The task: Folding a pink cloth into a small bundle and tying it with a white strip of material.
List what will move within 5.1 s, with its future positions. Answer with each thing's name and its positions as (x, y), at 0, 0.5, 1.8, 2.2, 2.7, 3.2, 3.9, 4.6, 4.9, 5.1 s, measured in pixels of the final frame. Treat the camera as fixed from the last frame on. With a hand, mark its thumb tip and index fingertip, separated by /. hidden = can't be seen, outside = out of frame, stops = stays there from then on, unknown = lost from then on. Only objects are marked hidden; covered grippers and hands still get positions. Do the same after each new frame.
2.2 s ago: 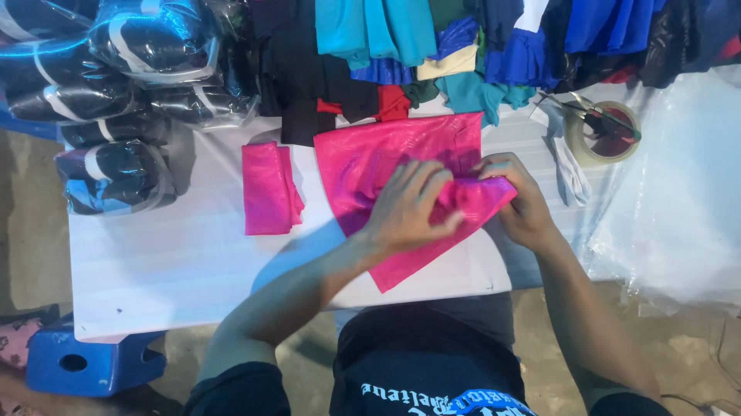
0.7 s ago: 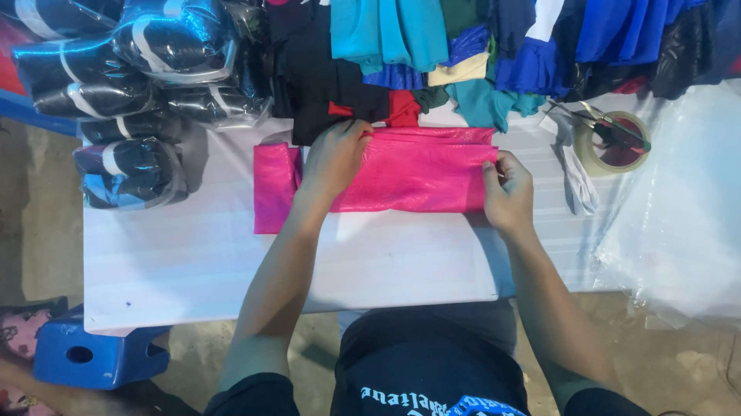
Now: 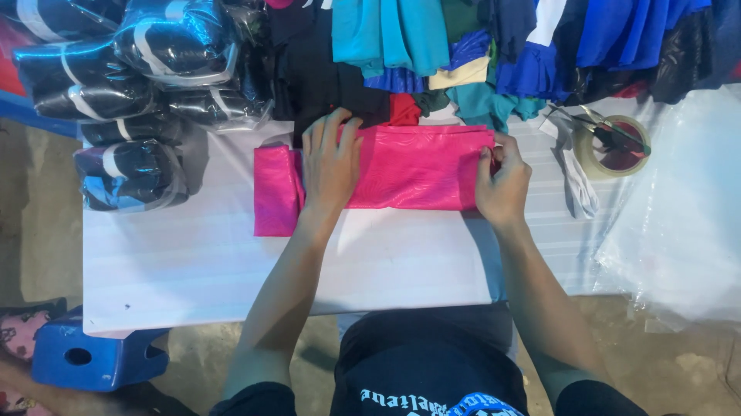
large shiny pink cloth: (411, 169) (407, 169) (411, 213) (410, 234) (412, 231) (410, 233) (420, 238) stops
left hand: (359, 135)/(361, 124) (361, 208)/(359, 191) (338, 260)/(349, 258) (368, 277)/(373, 243) (405, 261)/(388, 211) (406, 257)/(386, 212) (486, 194)/(497, 198) (482, 192)/(485, 191) (484, 189)/(484, 191) (488, 181)/(489, 187)
right hand: (489, 147)/(486, 138) (494, 155)/(500, 130) (492, 243)/(492, 246) (479, 261)/(484, 231) (444, 246)/(461, 198) (509, 244)/(522, 225) (492, 262)/(504, 273) (490, 261)/(500, 265) (491, 267)/(499, 267) (500, 262)/(507, 262)

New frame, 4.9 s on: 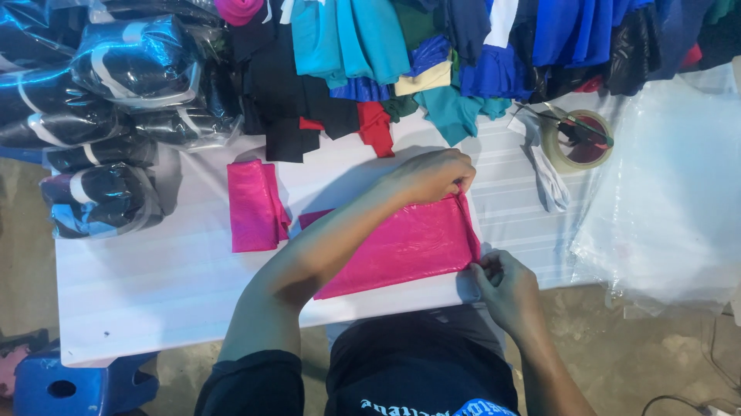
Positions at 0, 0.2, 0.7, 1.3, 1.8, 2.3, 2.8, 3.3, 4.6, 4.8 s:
large shiny pink cloth: (399, 240) (401, 239) (407, 237) (418, 231) (401, 235) (393, 241) (392, 240) (386, 239) (383, 247) (383, 246)
left hand: (458, 191)/(459, 193) (461, 183)/(463, 189) (460, 194)/(477, 187) (473, 171)/(484, 168) (435, 183)/(430, 184) (393, 205)/(395, 204) (386, 207)/(389, 206) (363, 215)/(361, 215) (388, 247)/(406, 215) (370, 235)/(392, 205)
right hand: (472, 268)/(479, 266) (479, 262)/(487, 261) (490, 250)/(499, 246) (506, 237)/(515, 231) (467, 252)/(473, 246) (433, 269)/(433, 262) (420, 274)/(419, 268) (392, 284)/(391, 279) (408, 271)/(428, 262) (415, 265)/(429, 254)

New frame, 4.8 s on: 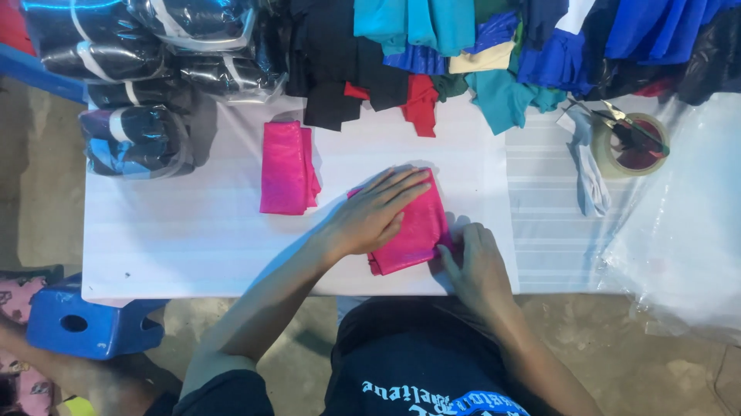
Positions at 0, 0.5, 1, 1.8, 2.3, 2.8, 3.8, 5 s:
large shiny pink cloth: (413, 226) (446, 209) (440, 193) (438, 194) (438, 200) (438, 202) (443, 221) (451, 224)
small folded pink cloth: (288, 168) (288, 168) (288, 168) (288, 168) (288, 168) (288, 168) (288, 168) (373, 186)
left hand: (403, 212)/(431, 185) (411, 191)/(406, 161) (406, 186)/(412, 152) (400, 185)/(412, 152) (397, 178)/(406, 172) (391, 197)/(398, 190) (412, 254)/(413, 244) (388, 210)/(407, 170)
right hand: (442, 250)/(457, 241) (483, 173)/(486, 153) (464, 171)/(482, 131) (472, 186)/(472, 148) (473, 186)/(476, 167) (488, 194)/(477, 186) (484, 236)/(480, 221) (470, 236)/(463, 218)

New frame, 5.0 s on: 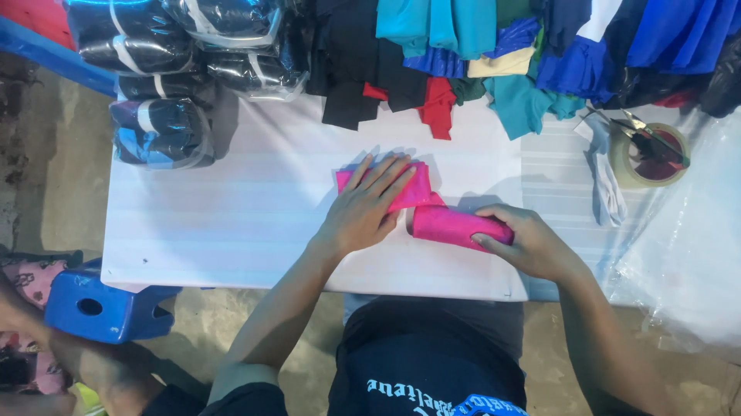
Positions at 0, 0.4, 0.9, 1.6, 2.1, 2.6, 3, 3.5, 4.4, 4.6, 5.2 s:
large shiny pink cloth: (460, 226) (426, 220) (386, 190) (387, 187) (422, 176) (432, 177) (433, 174) (441, 178) (448, 199) (439, 202) (436, 197)
small folded pink cloth: (384, 186) (379, 186) (383, 213) (392, 208) (424, 198) (433, 196) (433, 193) hidden hidden hidden hidden
left hand: (398, 211)/(418, 171) (404, 233)/(410, 198) (352, 192)/(351, 175) (384, 216)/(374, 176) (416, 192)/(423, 147) (426, 201)/(430, 153) (418, 192)/(429, 155) (417, 192)/(433, 159) (415, 206)/(427, 178) (424, 220)/(425, 181) (404, 202)/(416, 174)
right hand: (478, 239)/(472, 221) (443, 220)/(435, 206) (404, 181)/(404, 171) (415, 180)/(413, 166) (435, 200)/(434, 154) (431, 202)/(435, 153) (431, 195)/(434, 155) (453, 176)/(456, 146) (449, 215)/(452, 179) (446, 220)/(447, 183) (449, 210)/(450, 185)

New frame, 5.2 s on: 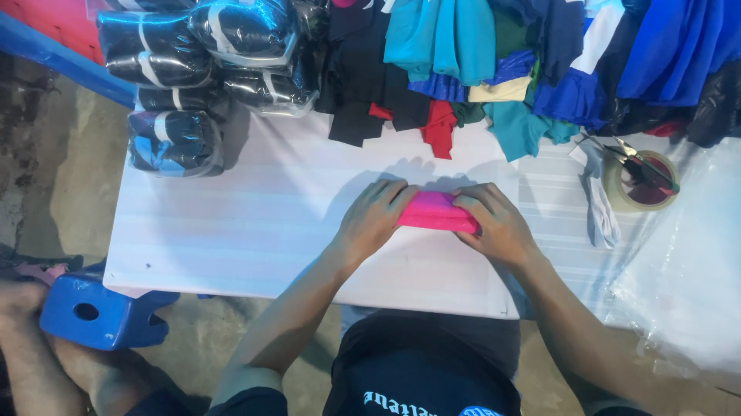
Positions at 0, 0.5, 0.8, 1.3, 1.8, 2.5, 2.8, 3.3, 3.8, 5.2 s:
large shiny pink cloth: (437, 211) (432, 221) (431, 222) (437, 225) (436, 231) (436, 233) (436, 228) (415, 208) (421, 211) (431, 206)
left hand: (404, 216)/(418, 189) (412, 234)/(417, 204) (411, 238)/(417, 201) (414, 226)/(414, 198) (416, 222)/(415, 216) (408, 212)/(409, 207) (408, 227)/(409, 220) (401, 217)/(391, 195) (401, 219)/(405, 200) (429, 215)/(445, 181)
right hand: (448, 225)/(450, 201) (452, 237)/(450, 227) (454, 230)/(455, 218) (452, 241)/(449, 209) (448, 230)/(447, 214) (440, 266)/(454, 219) (459, 242)/(448, 205) (447, 213)/(454, 175) (436, 207)/(444, 184) (444, 236)/(449, 221)

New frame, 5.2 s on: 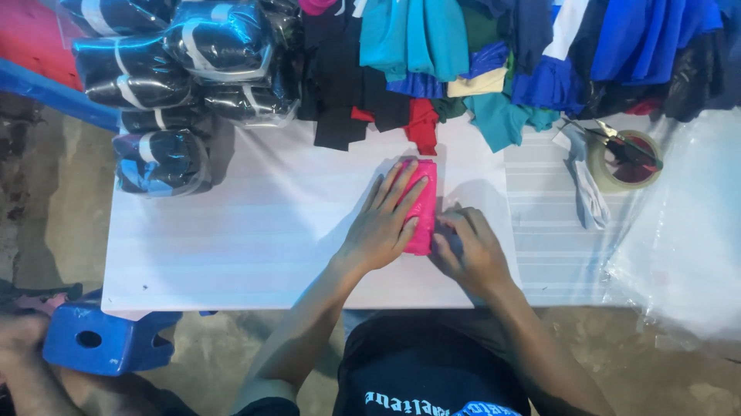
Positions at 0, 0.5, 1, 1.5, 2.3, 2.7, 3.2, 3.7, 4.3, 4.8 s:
white fabric strip: (589, 191) (583, 188) (496, 252) (463, 253) (431, 244) (416, 224) (427, 242) (427, 222) (417, 211) (406, 199)
left hand: (416, 215)/(429, 180) (429, 235)/(435, 185) (503, 275)/(505, 217) (438, 247)/(446, 266) (378, 246)/(371, 249) (358, 237)/(363, 234) (354, 234)/(362, 236) (376, 229)/(364, 235) (376, 207)/(375, 207) (372, 200)/(380, 207)
right hand: (432, 234)/(437, 220) (594, 214)/(593, 195) (509, 244)/(503, 239) (466, 262)/(468, 242) (492, 224)/(491, 263) (463, 232)/(467, 215) (498, 231)/(508, 277) (524, 199)/(499, 220) (441, 214)/(437, 193) (442, 207)/(444, 214)

